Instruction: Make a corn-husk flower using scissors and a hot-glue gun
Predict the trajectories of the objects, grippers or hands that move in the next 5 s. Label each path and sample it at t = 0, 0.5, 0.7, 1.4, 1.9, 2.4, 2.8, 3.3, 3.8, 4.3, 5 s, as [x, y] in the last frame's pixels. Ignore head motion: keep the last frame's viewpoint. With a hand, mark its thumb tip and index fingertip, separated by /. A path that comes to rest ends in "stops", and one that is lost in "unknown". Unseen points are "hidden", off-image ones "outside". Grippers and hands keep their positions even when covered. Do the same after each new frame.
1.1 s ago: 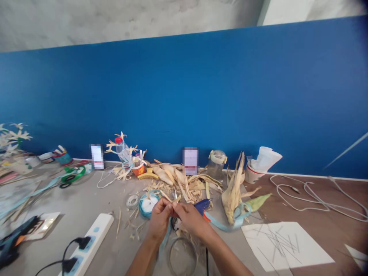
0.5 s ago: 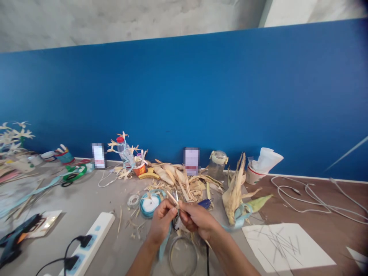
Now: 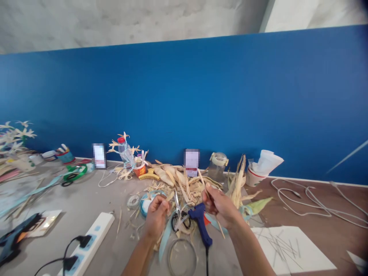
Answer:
long thin husk-coloured stem: [211, 204] [198, 202] [200, 204] [200, 204] [200, 204] [200, 204] [200, 204] [200, 204] [200, 204] [199, 207] [202, 209]
left hand: [167, 200]/[165, 208] [168, 199]/[168, 201] [169, 200]/[169, 202] [173, 202]/[173, 209] [176, 204]/[172, 214] [175, 202]/[174, 207] [175, 203]/[175, 207] [175, 203]/[174, 208] [170, 199]/[170, 201] [168, 200]/[167, 200] [166, 199]/[165, 196]
right hand: [203, 183]/[203, 199] [191, 198]/[191, 189] [184, 200]/[179, 199] [181, 205]/[183, 207] [191, 229]/[187, 233] [189, 226]/[185, 227] [197, 208]/[193, 210] [183, 206]/[181, 199] [187, 216]/[187, 220] [179, 218]/[180, 208] [185, 218]/[180, 207]

